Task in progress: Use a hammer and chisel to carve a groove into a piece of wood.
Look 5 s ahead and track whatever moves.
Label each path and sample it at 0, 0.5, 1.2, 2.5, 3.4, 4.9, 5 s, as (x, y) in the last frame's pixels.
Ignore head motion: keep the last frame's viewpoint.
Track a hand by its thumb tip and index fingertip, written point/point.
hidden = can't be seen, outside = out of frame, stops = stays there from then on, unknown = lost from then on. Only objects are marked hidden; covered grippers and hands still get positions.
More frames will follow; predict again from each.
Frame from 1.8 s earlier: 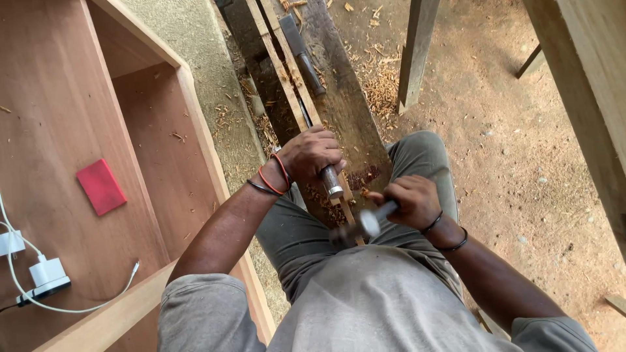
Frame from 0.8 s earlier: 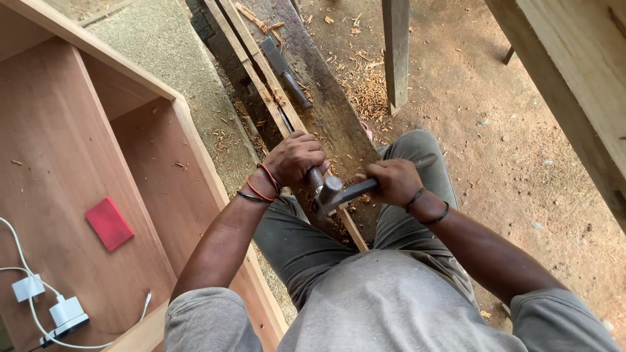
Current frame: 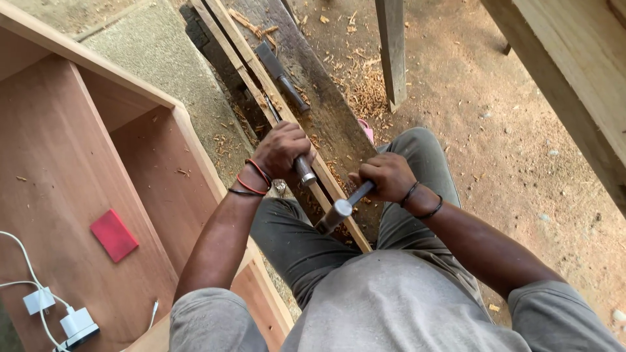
claw hammer with black handle: (362, 192) (384, 202) (367, 199) (376, 223) (371, 226) (359, 197) (370, 208)
narrow chisel with metal-capped handle: (290, 142) (305, 168) (306, 159) (301, 158) (311, 171) (302, 158) (303, 160)
left hand: (313, 156)/(301, 158) (331, 187)/(320, 185) (325, 178)/(319, 176) (320, 166)/(311, 166) (331, 189)/(322, 184) (320, 179)/(315, 174) (322, 178)/(314, 174)
right hand: (350, 180)/(372, 181) (368, 192)/(391, 193) (357, 193)/(377, 194) (353, 191)/(376, 192) (354, 204)/(376, 203) (353, 189)/(377, 190) (353, 200)/(376, 196)

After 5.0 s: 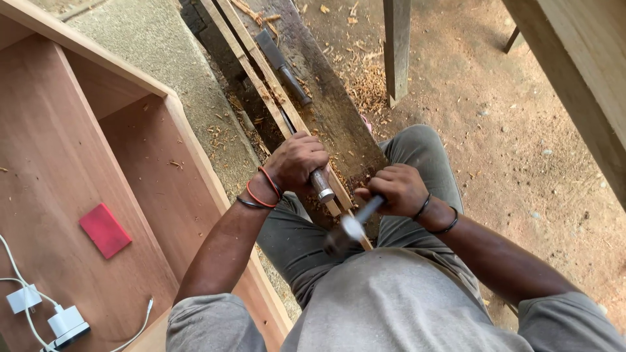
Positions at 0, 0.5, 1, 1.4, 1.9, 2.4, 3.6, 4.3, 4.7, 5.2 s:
claw hammer with black handle: (372, 206) (377, 226) (359, 189) (358, 189) (365, 197) (368, 216) (360, 177) (351, 181) (406, 205) (437, 207)
narrow chisel with metal-capped handle: (304, 156) (302, 154) (299, 148) (299, 149) (298, 148) (297, 145) (293, 139) (291, 137) (141, 37) (336, 161)
left hand: (324, 175)/(316, 170) (321, 169)/(314, 165) (321, 168)/(312, 164) (318, 168)/(311, 163) (315, 163)/(308, 160) (312, 162)/(308, 157) (308, 157)/(304, 152) (305, 149)/(300, 145) (238, 72)/(227, 81) (344, 179)/(339, 167)
right hand: (355, 198)/(379, 195) (356, 196)/(379, 194) (355, 181)/(374, 183) (355, 181)/(374, 184) (354, 187)/(376, 189) (352, 191)/(376, 193) (347, 171)/(364, 174) (348, 171)/(363, 174) (408, 201)/(418, 200) (428, 216)/(438, 215)

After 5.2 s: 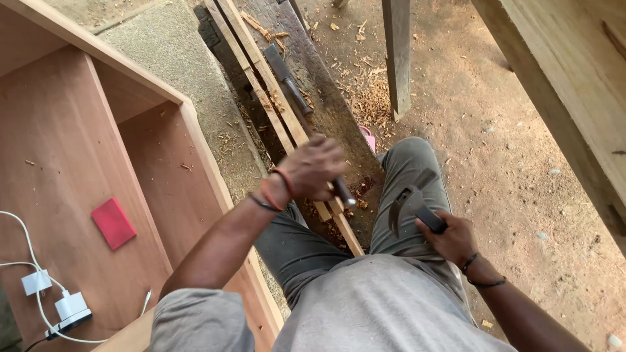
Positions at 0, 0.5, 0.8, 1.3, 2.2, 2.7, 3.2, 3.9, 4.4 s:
claw hammer with black handle: (428, 217) (432, 215) (433, 212) (433, 209) (432, 213) (428, 207) (425, 192) stops
narrow chisel with metal-capped handle: (325, 168) (329, 167) (340, 177) (334, 177) stops
wide chisel with wooden handle: (288, 81) (288, 81) (288, 81) (288, 81) (287, 78) (319, 55) (287, 91) (182, 204) (211, 131)
left hand: (333, 186)/(328, 174) (350, 201)/(350, 179) (366, 190)/(365, 174) (329, 175)/(328, 130) (310, 104)/(307, 88) (326, 81)/(328, 69) unknown
right hand: (419, 225)/(430, 225) (421, 222)/(432, 222) (422, 219)/(431, 220) (421, 218)/(430, 220) (421, 220)/(433, 225) (418, 217)/(427, 220) (416, 208)/(424, 207) (416, 207)/(427, 208) (421, 205)/(433, 207)

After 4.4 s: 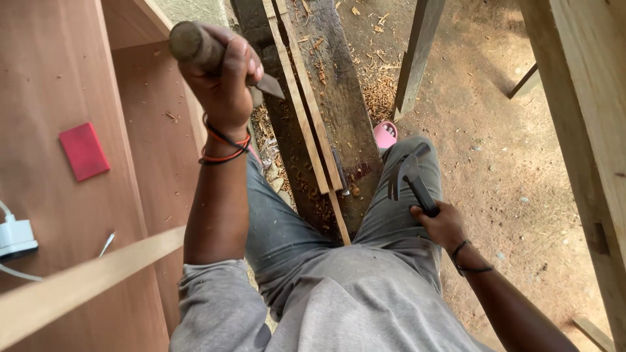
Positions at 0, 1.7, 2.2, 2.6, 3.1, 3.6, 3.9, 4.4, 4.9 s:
claw hammer with black handle: (423, 196) (402, 130) (309, 30) (304, 25) (301, 34) (297, 34) (324, 25) (305, 10) (315, 38)
wide chisel with wooden handle: (235, 66) hidden (267, 47) (270, 49) (264, 54) (266, 48) (267, 45) (270, 35) (269, 47)
right hand: (412, 209)/(422, 214) (400, 157)/(414, 149) (323, 65)/(319, 10) (331, 62)/(310, 11) (329, 67)/(306, 20) (327, 67)/(306, 24) (337, 56)/(326, 14) (331, 50)/outside (329, 76)/(317, 16)

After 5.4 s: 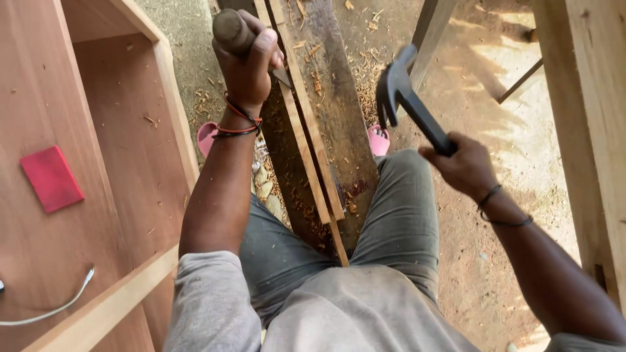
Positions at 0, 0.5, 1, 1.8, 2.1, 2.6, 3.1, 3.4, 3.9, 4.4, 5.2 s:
claw hammer with black handle: (425, 121) (422, 121) (383, 50) (360, 41) (343, 56) (338, 58) (344, 77) (388, 74) (405, 82) (369, 77) (370, 42)
wide chisel with wooden handle: (256, 53) (266, 52) (267, 53) (268, 42) (266, 45) (270, 40) (274, 51) (268, 27) (271, 27) (275, 41) (275, 52)
left hand: (268, 35)/(266, 44) (285, 32)/(282, 42) (287, 37)/(285, 41) (293, 29)/(292, 39) (289, 29)/(291, 40) (297, 23)/(297, 30) (302, 30)/(302, 38) (290, 16)/(288, 31) (292, 16)/(290, 25) (296, 21)/(297, 29) (296, 35)/(289, 43)
right hand: (420, 153)/(441, 158) (416, 158)/(441, 161) (399, 114)/(420, 94) (371, 102)/(404, 68) (364, 102)/(395, 86) (363, 94)/(390, 81) (360, 117)/(385, 106) (401, 131)/(418, 118) (419, 143)/(435, 127) (389, 135)/(410, 108) (382, 108)/(415, 68)

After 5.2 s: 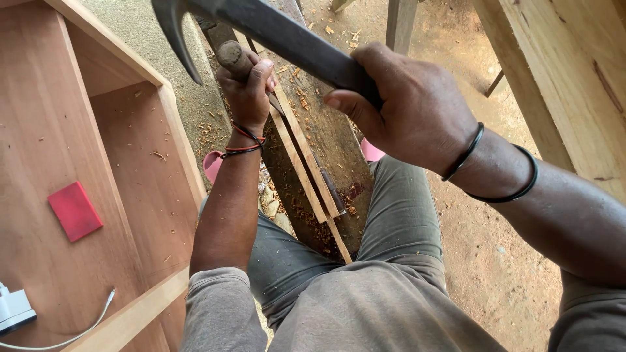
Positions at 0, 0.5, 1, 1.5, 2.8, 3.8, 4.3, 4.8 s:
claw hammer with black handle: (308, 54) (305, 71) (308, 83) (319, 78) (363, 89) (305, 37) (336, 89) (381, 86)
wide chisel with wooden handle: (249, 78) (250, 81) (251, 79) (254, 72) (243, 74) (254, 73) (264, 108) (235, 60)
left hand: (266, 61)/(261, 69) (267, 62)/(264, 69) (267, 63)/(266, 74) (272, 62)/(273, 70) (262, 60)/(258, 68) (273, 63)/(271, 71) (278, 80)/(278, 92) (252, 44)/(251, 55)
right hand: (330, 105)/(353, 68) (333, 119)/(357, 91) (332, 120)/(359, 101) (338, 117)/(366, 104) (384, 130)/(398, 123) (332, 94)/(355, 72) (357, 125)/(371, 112) (398, 133)/(412, 115)

